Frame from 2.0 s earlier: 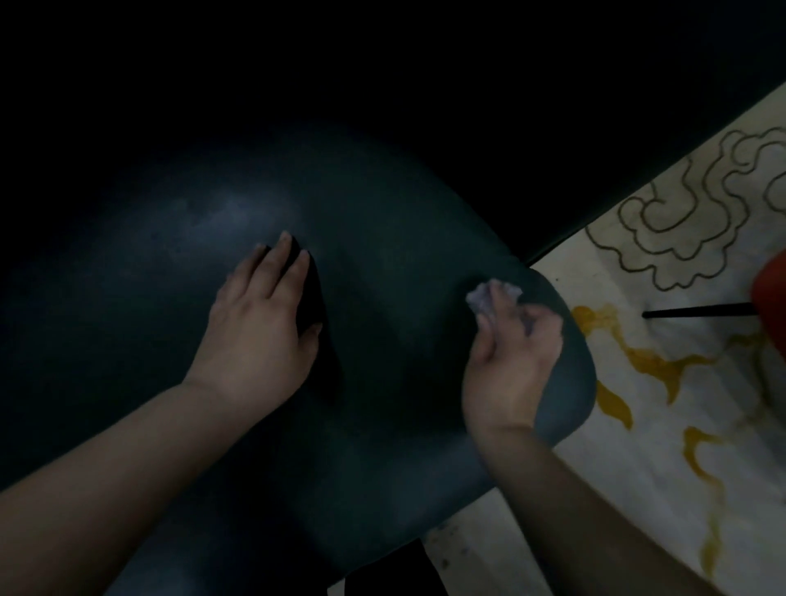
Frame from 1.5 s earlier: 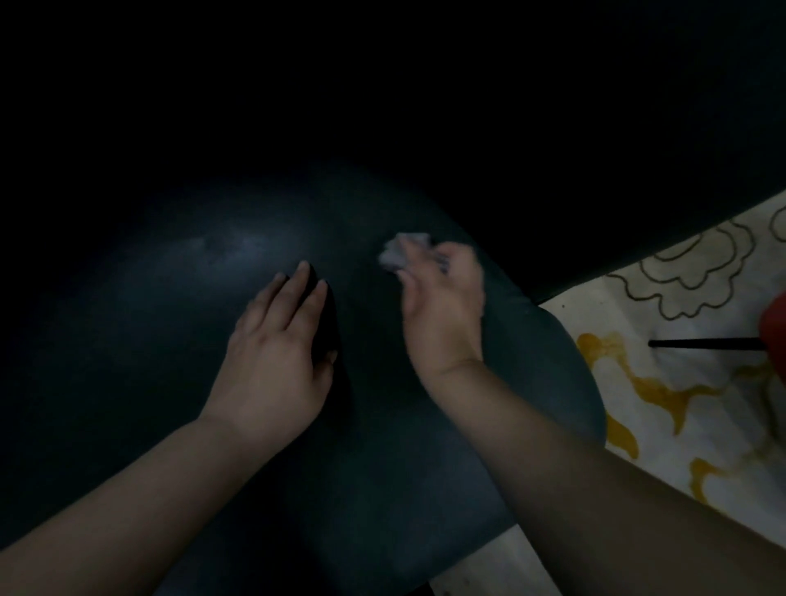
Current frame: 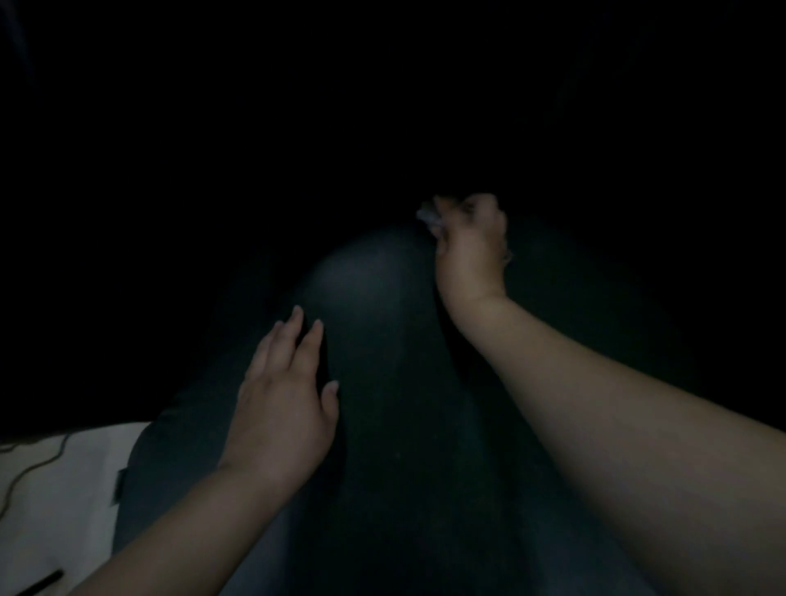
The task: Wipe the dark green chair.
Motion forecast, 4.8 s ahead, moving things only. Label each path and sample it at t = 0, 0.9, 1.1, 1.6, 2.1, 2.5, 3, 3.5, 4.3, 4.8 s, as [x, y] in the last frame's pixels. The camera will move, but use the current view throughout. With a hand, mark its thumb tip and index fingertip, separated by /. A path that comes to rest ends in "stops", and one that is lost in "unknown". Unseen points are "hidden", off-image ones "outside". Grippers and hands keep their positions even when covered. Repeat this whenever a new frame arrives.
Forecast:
small grey cleaning cloth: [434, 216] [535, 422] [636, 500] hidden hidden hidden hidden outside outside outside
left hand: [336, 375]/[315, 311] [234, 538]/[235, 410] outside/[32, 478] unknown
right hand: [437, 220]/[437, 214] [540, 461]/[523, 379] [645, 556]/[613, 421] unknown

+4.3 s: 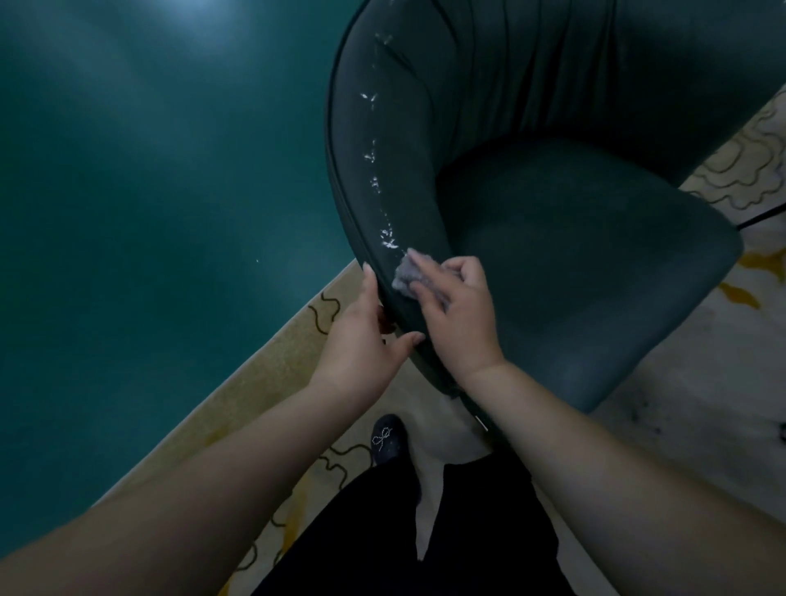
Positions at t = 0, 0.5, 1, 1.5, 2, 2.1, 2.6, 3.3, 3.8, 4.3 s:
small grey cleaning cloth: [416, 274] [422, 239] [406, 220] [391, 224] [385, 210] [376, 198] [365, 140] [371, 92] [379, 28] [387, 46]
left hand: [420, 333]/[368, 255] [418, 326]/[368, 256] [415, 313]/[353, 234] [407, 300]/[342, 215] [400, 279]/[336, 198] [394, 270]/[332, 192] [377, 227]/[322, 150] [361, 164]/[330, 91] [369, 93]/[352, 32] [365, 99]/[355, 32]
right hand: [416, 284]/[411, 248] [424, 241]/[423, 213] [407, 230]/[399, 199] [394, 244]/[380, 210] [389, 229]/[371, 202] [381, 213]/[361, 190] [366, 155]/[352, 133] [371, 107]/[362, 76] [380, 47]/[370, 19] [387, 61]/[378, 31]

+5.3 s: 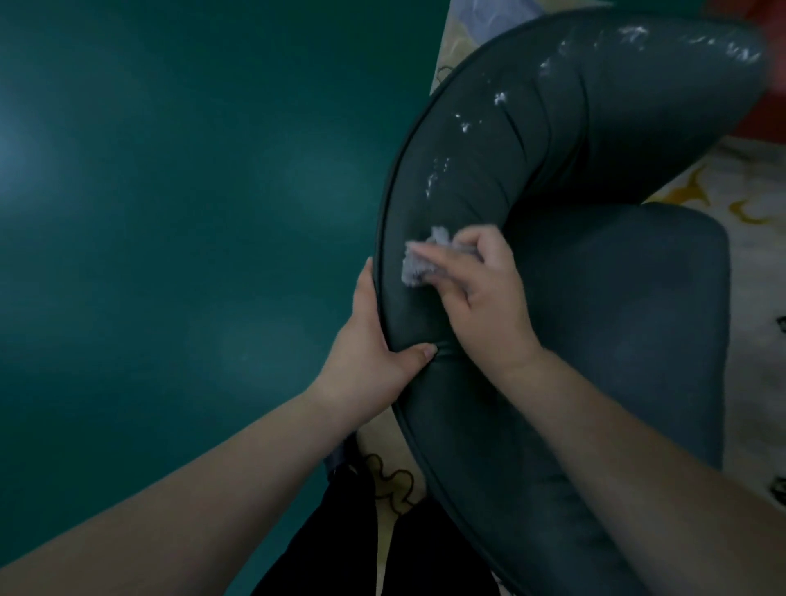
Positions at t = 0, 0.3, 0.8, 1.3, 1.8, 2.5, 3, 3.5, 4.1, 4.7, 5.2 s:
small grey cleaning cloth: [429, 257] [437, 196] [443, 199] [443, 162] [457, 138] [512, 69] [523, 71] [553, 59] [560, 47] [557, 30] [645, 32]
left hand: [430, 347]/[375, 254] [437, 339]/[373, 248] [434, 253]/[384, 174] [428, 215]/[387, 143] [444, 182]/[438, 109] [452, 142]/[469, 94] [464, 131]/[489, 69] [489, 95]/[517, 39] [506, 76]/[549, 26] [537, 62]/[578, 18] [599, 48]/[622, 1]
right hand: [435, 270]/[413, 237] [441, 213]/[430, 177] [450, 212]/[443, 175] [445, 178]/[435, 141] [456, 154]/[450, 119] [509, 74]/[518, 51] [524, 74]/[532, 51] [555, 62]/[567, 41] [554, 59]/[569, 33] [554, 33]/[558, 18] [639, 37]/[670, 12]

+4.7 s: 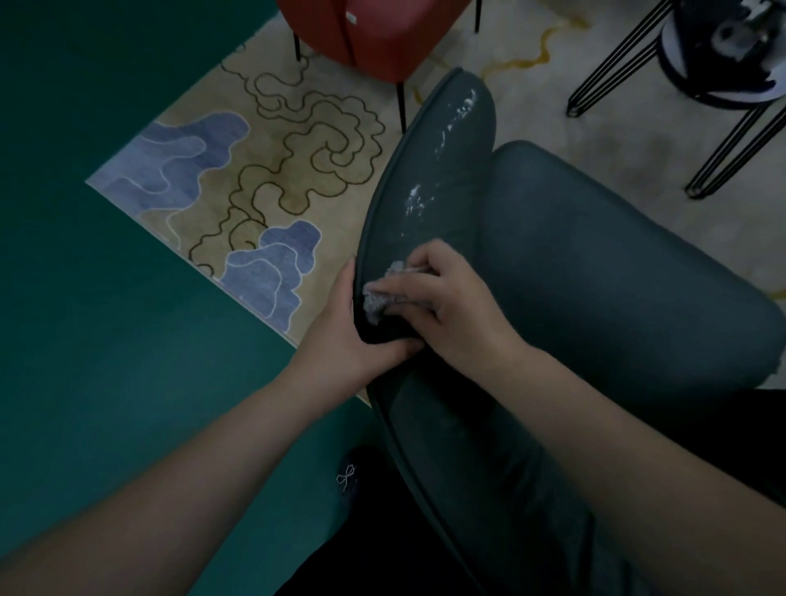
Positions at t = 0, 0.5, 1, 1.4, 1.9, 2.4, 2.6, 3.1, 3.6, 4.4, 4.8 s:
small grey cleaning cloth: [388, 292] [423, 192] [437, 168] [426, 182] [433, 154] [436, 119] [430, 152] [433, 160] [468, 81] [437, 136] [445, 123]
left hand: [422, 342]/[376, 252] [418, 247]/[368, 186] [424, 235]/[374, 179] [422, 233]/[374, 178] [422, 235]/[373, 179] [423, 234]/[373, 175] [425, 230]/[378, 178] [434, 238]/[394, 167] stops
right hand: [390, 298]/[373, 283] [423, 198]/[420, 162] [434, 176]/[436, 144] [422, 193]/[419, 164] [425, 156]/[429, 131] [432, 122]/[434, 97] [424, 158]/[425, 130] [426, 167]/[424, 140] [466, 83]/[467, 64] [432, 142]/[431, 117] [440, 130]/[442, 103]

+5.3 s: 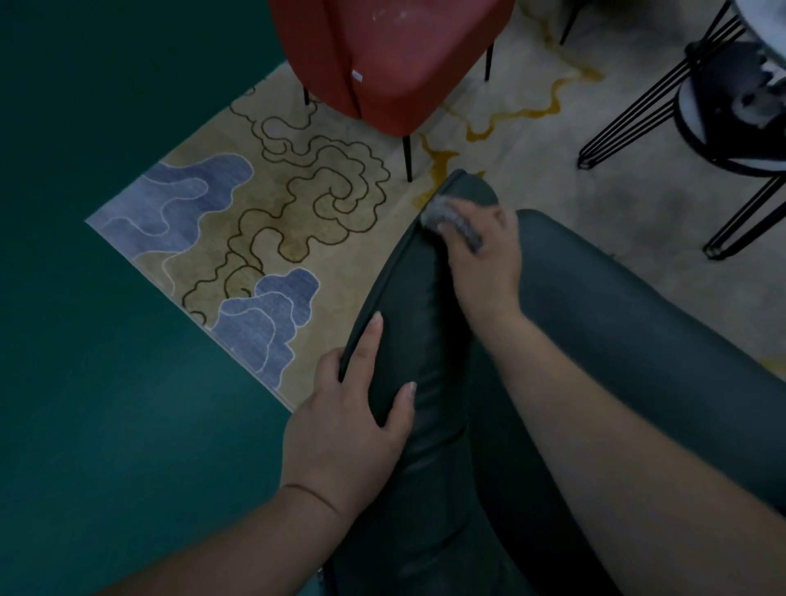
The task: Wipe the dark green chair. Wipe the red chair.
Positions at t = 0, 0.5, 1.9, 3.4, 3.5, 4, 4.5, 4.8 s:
small grey cleaning cloth: [447, 217] [451, 391] [302, 88] outside outside outside outside outside
left hand: [412, 392]/[376, 311] [401, 384]/[371, 310] [154, 111]/[169, 83] outside outside outside outside outside
right hand: [442, 226]/[445, 199] [441, 405]/[440, 374] [288, 78]/[309, 68] outside outside outside outside outside

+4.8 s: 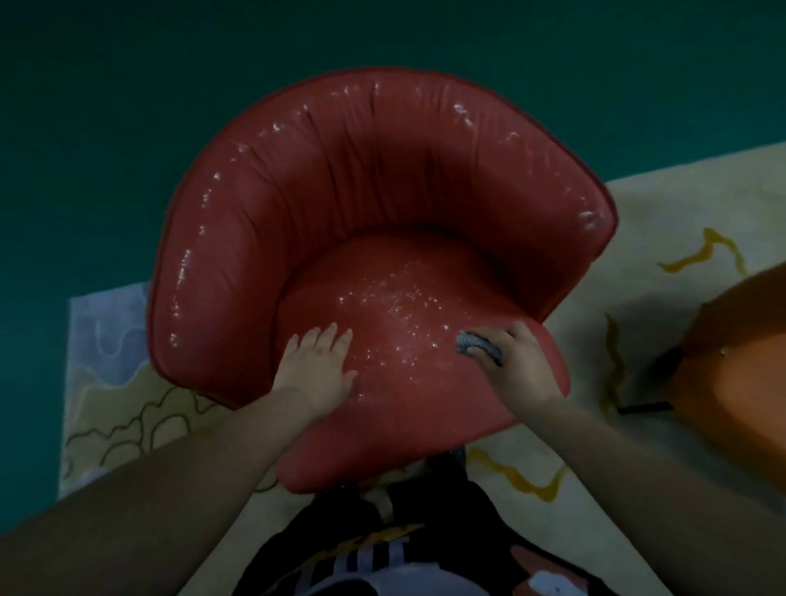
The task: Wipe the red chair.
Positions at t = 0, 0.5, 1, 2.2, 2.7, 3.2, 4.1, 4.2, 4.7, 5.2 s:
small grey cleaning cloth: [476, 345] [441, 286] [378, 277] [330, 293] [357, 303] [384, 284] [395, 243] [397, 262] [411, 273] [423, 279]
left hand: [358, 366]/[348, 321] [352, 329]/[328, 304] [337, 323]/[320, 306] [341, 332]/[313, 308] [353, 326]/[325, 301] [371, 299]/[351, 273] [375, 297]/[361, 269] [375, 296]/[361, 269] [378, 295]/[362, 269] [374, 302]/[371, 278]
right hand: [468, 350]/[469, 331] [438, 289]/[434, 275] [377, 277]/[376, 265] [331, 302]/[322, 297] [359, 310]/[349, 300] [388, 287]/[380, 276] [399, 245]/[391, 239] [404, 266]/[393, 259] [414, 278]/[410, 266] [428, 286]/[423, 275]

